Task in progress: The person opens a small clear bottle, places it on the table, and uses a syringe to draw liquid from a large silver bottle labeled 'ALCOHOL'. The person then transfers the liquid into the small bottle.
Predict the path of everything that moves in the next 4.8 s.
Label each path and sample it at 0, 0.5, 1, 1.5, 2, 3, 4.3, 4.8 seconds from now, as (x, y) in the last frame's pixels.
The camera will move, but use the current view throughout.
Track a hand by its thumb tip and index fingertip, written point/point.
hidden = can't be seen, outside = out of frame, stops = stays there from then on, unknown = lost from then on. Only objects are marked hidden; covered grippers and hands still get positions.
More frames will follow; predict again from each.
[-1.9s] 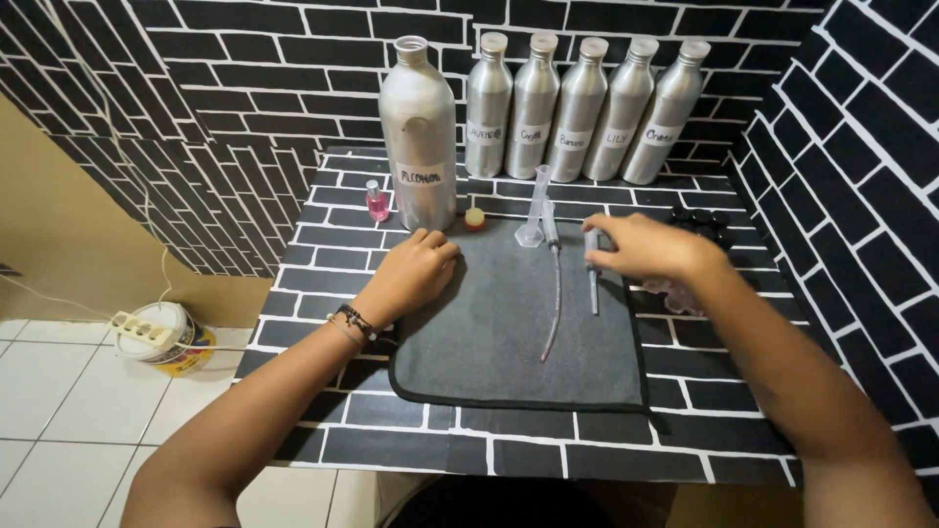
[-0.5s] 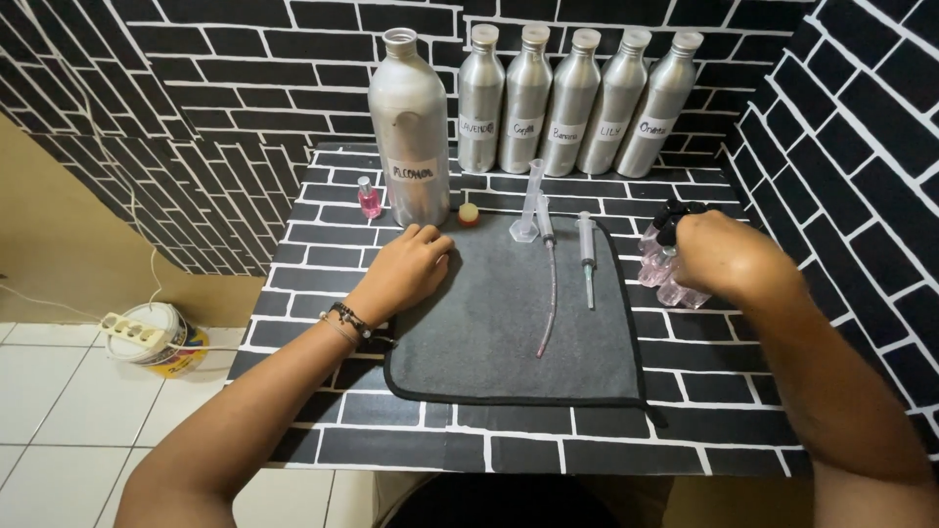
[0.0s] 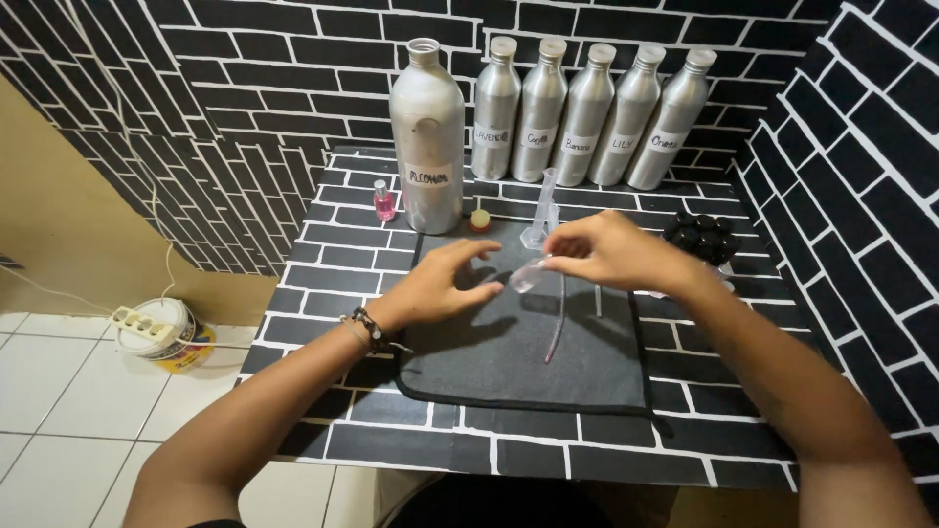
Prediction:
small clear glass bottle: (527, 276) (492, 278) stops
small silver bottle cap: (547, 261) (515, 273) (516, 274) (514, 276) (518, 272) (518, 270) hidden hidden
left hand: (499, 292)/(501, 249) (499, 293)/(503, 264) (503, 297)/(499, 276) stops
right hand: (548, 271)/(543, 264) (517, 259)/(526, 286) (514, 263)/(526, 289) (519, 272)/(519, 278) (519, 278)/(514, 267) (524, 268)/(515, 261) (633, 313)/(633, 300) (641, 313)/(646, 301)

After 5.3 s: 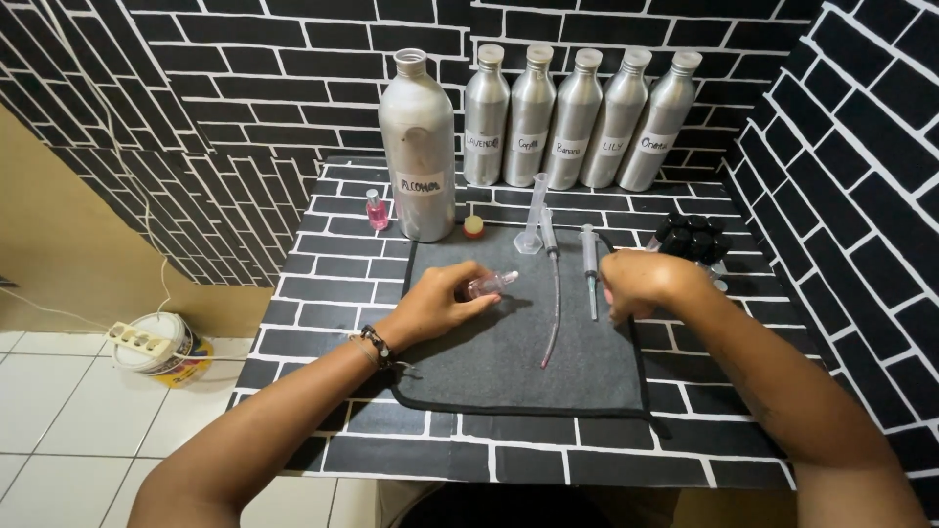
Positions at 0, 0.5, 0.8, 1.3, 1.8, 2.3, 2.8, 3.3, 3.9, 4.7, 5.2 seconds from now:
right hand: (617, 325)/(623, 313) (582, 281)/(597, 280) (528, 265)/(533, 289) (511, 280)/(521, 307) (505, 283)/(525, 304) (515, 286)/(506, 294) (513, 292)/(518, 289) (509, 295)/(525, 299) (510, 280)/(511, 277) (507, 281)/(501, 269) (509, 279)/(503, 269)

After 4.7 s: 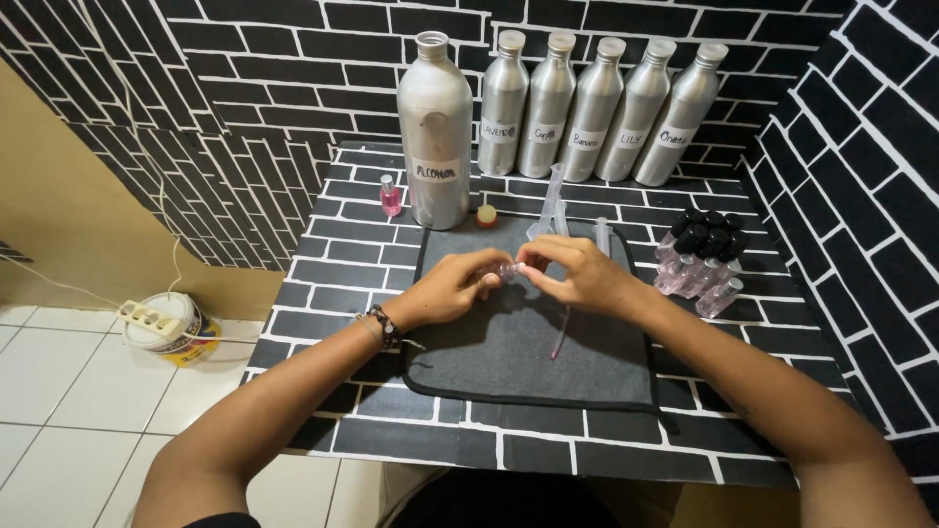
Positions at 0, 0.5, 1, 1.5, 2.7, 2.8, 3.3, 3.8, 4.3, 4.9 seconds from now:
small white and silver bottle nozzle: (521, 267) (522, 266) (522, 270) (523, 271) hidden hidden hidden (622, 326) stops
left hand: (499, 277)/(515, 265) (500, 276)/(516, 265) (501, 281)/(516, 267) (504, 281)/(519, 267) (494, 270)/(505, 254) (492, 269)/(503, 252) (494, 269)/(504, 251) (493, 268)/(502, 251) (505, 294)/(505, 268) (496, 311)/(508, 269)
right hand: (521, 271)/(515, 259) (523, 270)/(517, 259) (524, 274)/(517, 264) (525, 277)/(519, 267) (625, 331)/(628, 325) (630, 324)/(629, 320) (630, 319)/(625, 326) (630, 319)/(625, 318) (596, 267)/(607, 272) (550, 210)/(566, 216)

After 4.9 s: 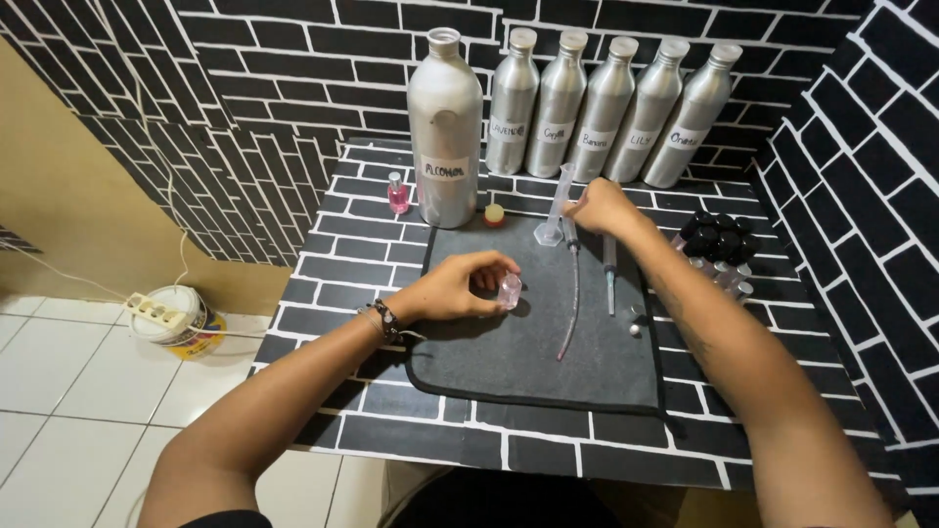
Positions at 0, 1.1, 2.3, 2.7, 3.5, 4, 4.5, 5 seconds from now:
syringe with long flexible tube: (569, 227) (678, 97) (691, 71) (696, 65) (806, 50) (778, 49) (646, 66) (615, 90)
large silver bottle labeled ALCOHOL: (445, 138) (445, 138) (445, 138) (442, 140) (477, 164) (492, 166) (505, 169) (504, 171)
left hand: (504, 313)/(516, 271) (500, 317)/(516, 280) (444, 144)/(406, 104) (474, 150)/(424, 94) (503, 207)/(469, 119) (508, 214)/(483, 123) (517, 214)/(496, 127) (515, 218)/(495, 125)
right hand: (559, 213)/(575, 218) (699, 66)/(690, 59) (750, 60)/(742, 35) (756, 57)/(754, 38) (879, 50)/(885, 28) (849, 55)/(853, 23) (709, 42)/(690, 26) (673, 51)/(650, 47)

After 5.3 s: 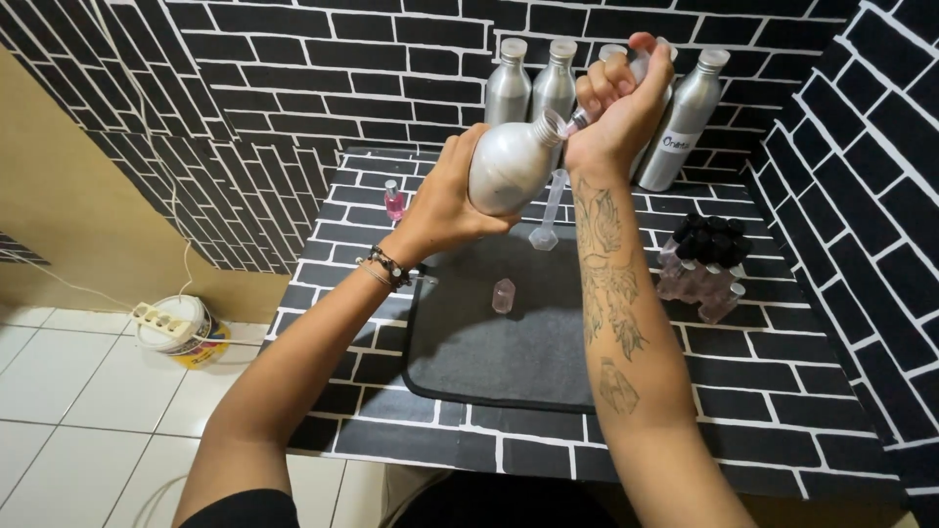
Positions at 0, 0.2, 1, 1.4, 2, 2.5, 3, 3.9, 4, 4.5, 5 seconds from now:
syringe with long flexible tube: (610, 92) (612, 93) (612, 101) (617, 104) (623, 97) (618, 96) (609, 90) (618, 103) (620, 100) (627, 101) (631, 103)
right hand: (663, 46)/(630, 44) (688, 38)/(635, 50) (736, 73)/(645, 92) (733, 76)/(657, 101) (696, 62)/(658, 81) (666, 57)/(653, 71) (663, 42)/(638, 35) (734, 53)/(658, 78) (737, 65)/(655, 72) (751, 73)/(670, 100) (741, 73)/(678, 101)

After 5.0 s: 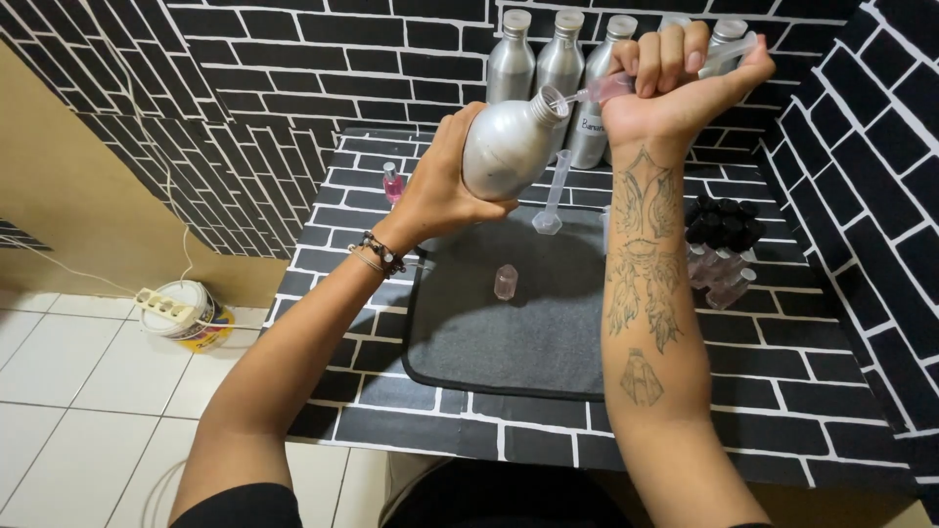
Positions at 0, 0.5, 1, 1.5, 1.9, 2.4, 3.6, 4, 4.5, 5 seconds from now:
syringe with long flexible tube: (641, 76) (640, 76) (639, 76) (637, 69) (633, 52) (630, 62) (639, 77) (643, 75) (643, 74) (636, 50)
right hand: (762, 41)/(692, 73) (730, 42)/(684, 69) (709, 33)/(683, 60) (693, 41)/(672, 33) (693, 4)/outside outside/(660, 8) (776, 39)/(682, 18) (741, 31)/(677, 5) (708, 22)/(685, 9) (688, 15)/(670, 9)

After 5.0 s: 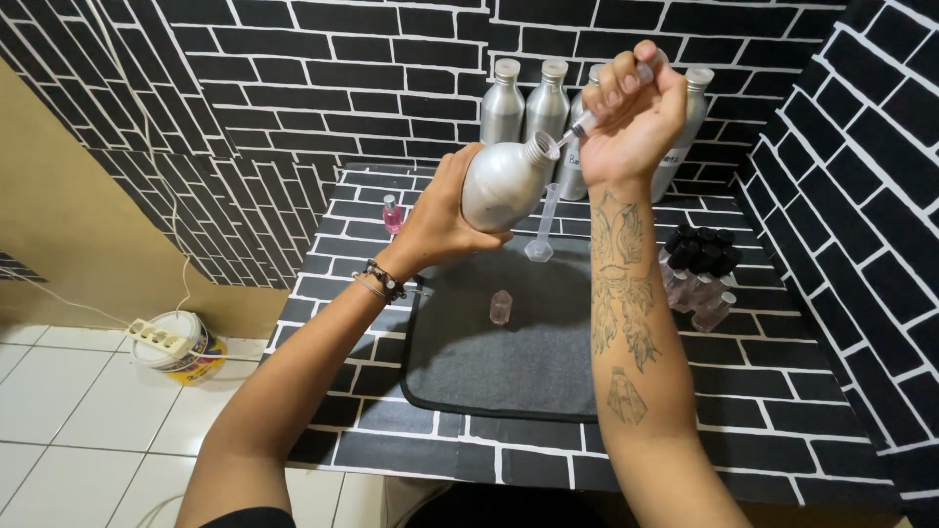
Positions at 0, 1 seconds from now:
right hand: (658, 67)/(642, 63) (711, 58)/(651, 93)

